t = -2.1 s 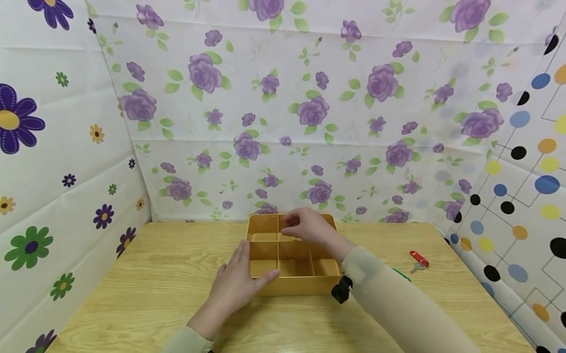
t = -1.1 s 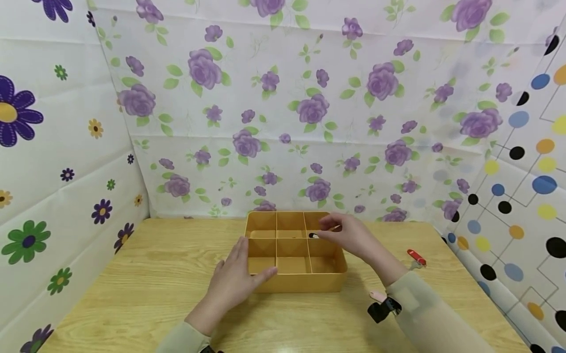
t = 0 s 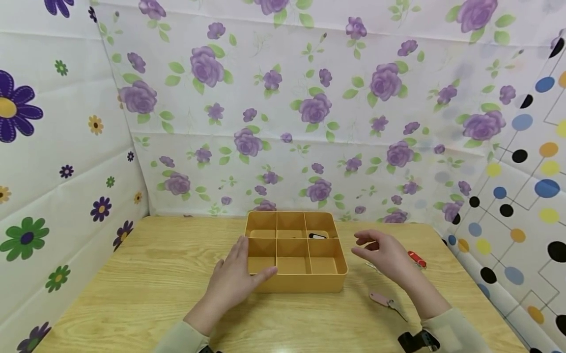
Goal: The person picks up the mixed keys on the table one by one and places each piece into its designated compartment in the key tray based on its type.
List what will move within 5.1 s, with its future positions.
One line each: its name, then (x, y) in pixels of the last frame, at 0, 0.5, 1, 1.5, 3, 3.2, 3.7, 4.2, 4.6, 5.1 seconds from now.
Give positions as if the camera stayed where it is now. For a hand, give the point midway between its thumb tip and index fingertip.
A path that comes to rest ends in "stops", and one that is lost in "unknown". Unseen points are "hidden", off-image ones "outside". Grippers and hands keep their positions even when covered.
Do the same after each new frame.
key with pink tag: (387, 303) (387, 303) (387, 303) (387, 303) (386, 301) (385, 299) (384, 294) (380, 288) (375, 282) (373, 275)
right hand: (348, 240) (359, 252) (376, 266) (386, 281) (388, 298) (387, 296) (384, 289) (379, 283) (375, 277) (370, 272)

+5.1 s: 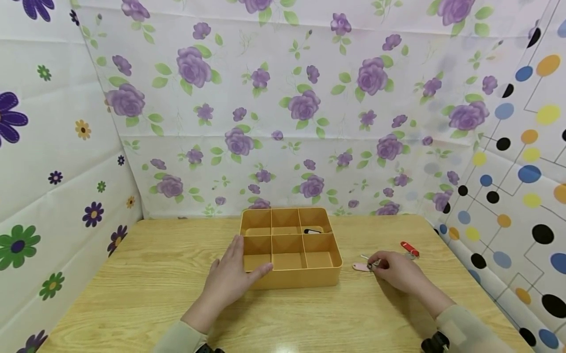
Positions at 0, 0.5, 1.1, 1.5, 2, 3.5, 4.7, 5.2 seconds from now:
key with pink tag: (365, 267) (361, 265) (358, 266) (359, 265) (366, 260) (349, 244) (329, 264) (329, 264)
right hand: (364, 264) (359, 260) (358, 264) (360, 264) (364, 252) (348, 232) (327, 239) (344, 235)

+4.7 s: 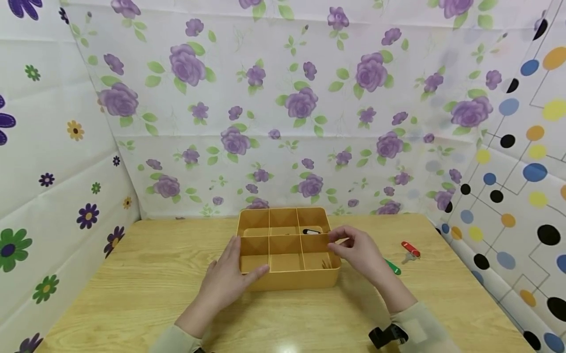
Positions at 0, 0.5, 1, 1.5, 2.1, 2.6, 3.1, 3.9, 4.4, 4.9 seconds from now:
key with green tag: (393, 267) (393, 267) (393, 267) (393, 267) (393, 267) (379, 262) stops
right hand: (325, 239) (343, 235) (363, 241) (373, 246) (374, 252) (373, 257) stops

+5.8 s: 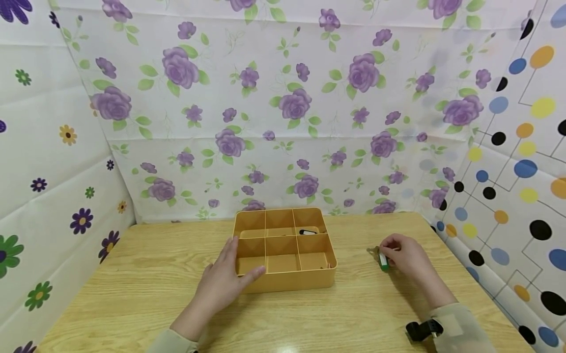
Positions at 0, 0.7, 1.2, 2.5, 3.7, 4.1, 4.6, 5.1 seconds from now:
key with green tag: (381, 258) (378, 247) (378, 253) (371, 257) (372, 253) (372, 246) (367, 236) (358, 229)
right hand: (374, 247) (375, 241) (379, 248) (367, 259) (367, 256) (366, 251) (362, 237) (353, 230)

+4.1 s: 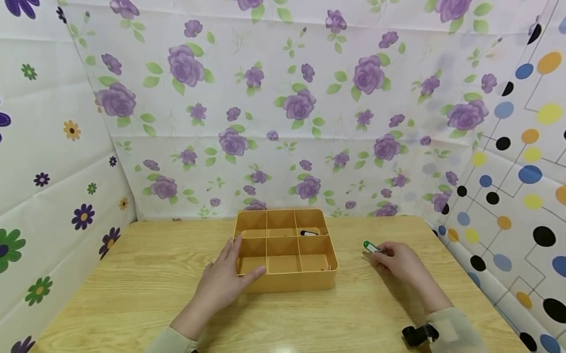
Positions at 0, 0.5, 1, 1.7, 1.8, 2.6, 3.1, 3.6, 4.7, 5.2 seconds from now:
key with green tag: (373, 248) (369, 238) (360, 231) (342, 229) (340, 229) (324, 233) (312, 231) (303, 240) (288, 250) (285, 254)
right hand: (367, 253) (364, 239) (355, 232) (341, 227) (339, 226) (324, 226) (314, 227) (301, 234) (289, 245) (284, 249)

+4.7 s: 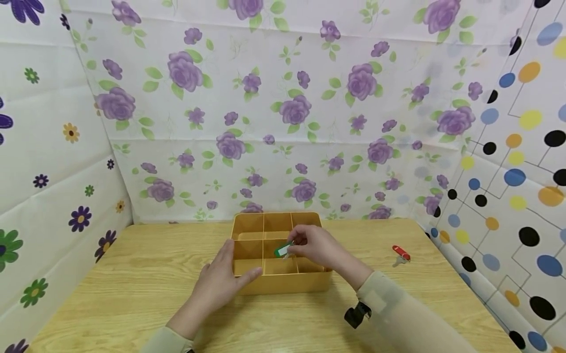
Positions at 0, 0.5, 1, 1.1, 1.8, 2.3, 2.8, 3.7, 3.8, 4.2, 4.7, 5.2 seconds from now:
key with green tag: (285, 251) (281, 256) (282, 267) stops
right hand: (285, 246) (281, 250) (283, 243) (286, 241) (310, 238) (328, 237) (342, 236) (366, 231) (370, 230) (387, 230) (397, 238) (397, 249)

